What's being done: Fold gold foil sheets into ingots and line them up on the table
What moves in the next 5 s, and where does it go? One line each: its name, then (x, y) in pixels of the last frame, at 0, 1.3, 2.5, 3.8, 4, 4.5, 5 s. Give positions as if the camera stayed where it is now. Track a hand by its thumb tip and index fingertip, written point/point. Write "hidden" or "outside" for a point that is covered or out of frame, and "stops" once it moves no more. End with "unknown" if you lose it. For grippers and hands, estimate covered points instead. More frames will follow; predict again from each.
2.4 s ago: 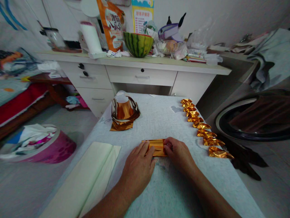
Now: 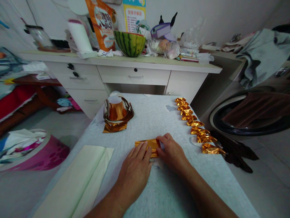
left hand: (149, 161)/(151, 148) (144, 153)/(148, 150) (134, 160)/(143, 154) (136, 160)/(144, 155) (134, 162)/(143, 156) (133, 161)/(144, 156) (141, 163)/(144, 157)
right hand: (159, 149)/(156, 140) (155, 148)/(154, 143) (151, 157)/(154, 144) (146, 158)/(154, 144) (153, 157)/(155, 143) (168, 153)/(163, 133) (157, 162)/(152, 157)

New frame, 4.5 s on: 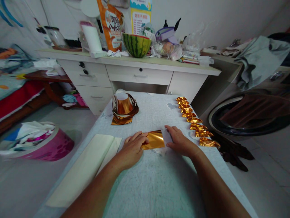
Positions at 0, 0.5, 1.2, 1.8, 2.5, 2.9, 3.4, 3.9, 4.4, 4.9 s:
left hand: (139, 149)/(148, 145) (146, 151)/(148, 146) (147, 149)/(149, 150) (147, 148)/(150, 148) (144, 144)/(145, 147) (142, 144)/(143, 147) (142, 144)/(143, 145) (142, 143)/(142, 145) stops
right hand: (169, 144)/(165, 127) (160, 151)/(155, 146) (158, 150)/(155, 145) (158, 145)/(154, 146) (159, 142)/(159, 144) (159, 141)/(160, 143) stops

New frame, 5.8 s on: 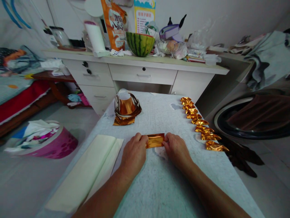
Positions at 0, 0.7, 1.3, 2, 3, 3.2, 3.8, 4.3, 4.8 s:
left hand: (144, 144)/(147, 144) (142, 157)/(149, 151) (142, 158)/(147, 152) (141, 158)/(146, 156) (147, 147)/(147, 149) (148, 147)/(148, 149) (148, 142)/(147, 130) (150, 138)/(147, 129) (148, 134)/(146, 129)
right hand: (165, 142)/(165, 142) (157, 144)/(158, 142) (148, 145)/(158, 140) (161, 144)/(164, 135) (164, 143)/(164, 135) (168, 143)/(166, 140) (167, 140)/(166, 138) (167, 137)/(167, 138) (167, 137)/(169, 141)

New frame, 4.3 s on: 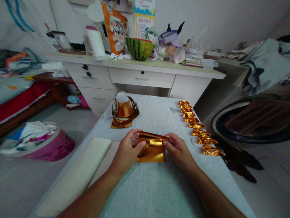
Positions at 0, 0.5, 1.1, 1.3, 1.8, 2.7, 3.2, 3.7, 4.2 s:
gold foil sheet with white back: (152, 147) (152, 147) (158, 143) (158, 145) (152, 148) (157, 142) (157, 148) (154, 147) (154, 150)
left hand: (146, 141)/(143, 132) (144, 138)/(142, 133) (149, 148)/(154, 145) (156, 154)/(162, 145) (156, 152)/(157, 142) (147, 143)/(146, 147) (146, 144)/(146, 141) (145, 144)/(149, 143) (147, 148)/(150, 147)
right hand: (163, 141)/(163, 142) (163, 141)/(165, 145) (166, 138)/(170, 142) (164, 140)/(167, 144) (162, 147)/(155, 142) (168, 140)/(167, 141) (167, 142)/(170, 136) (166, 144)/(161, 141) (165, 148)/(161, 145)

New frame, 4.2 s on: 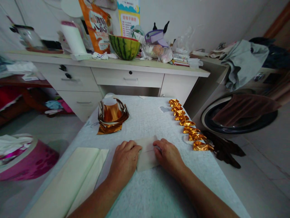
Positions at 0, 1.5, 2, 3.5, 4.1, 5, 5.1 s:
left hand: (138, 152)/(142, 151) (140, 158)/(145, 156) (147, 164)/(145, 156) (138, 152)/(144, 149) stops
right hand: (157, 149)/(153, 147) (162, 162)/(153, 160) (158, 156)/(153, 160) (158, 149)/(158, 148) (151, 154)/(150, 156) (147, 172)/(146, 154) (147, 173)/(146, 154)

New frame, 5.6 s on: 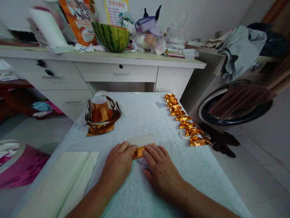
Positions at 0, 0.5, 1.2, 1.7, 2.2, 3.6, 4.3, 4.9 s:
left hand: (131, 153)/(139, 148) (131, 152)/(138, 148) (134, 151)/(138, 149) (134, 152)/(138, 149) (134, 151)/(138, 149) (133, 150)/(133, 152) (132, 150)/(134, 151) (133, 154)/(139, 152)
right hand: (144, 170)/(142, 152) (148, 165)/(143, 152) (154, 146)/(155, 143) (154, 146)/(155, 145) (153, 146)/(153, 138) (153, 144)/(153, 144) (153, 144)/(152, 137) (155, 144)/(153, 138)

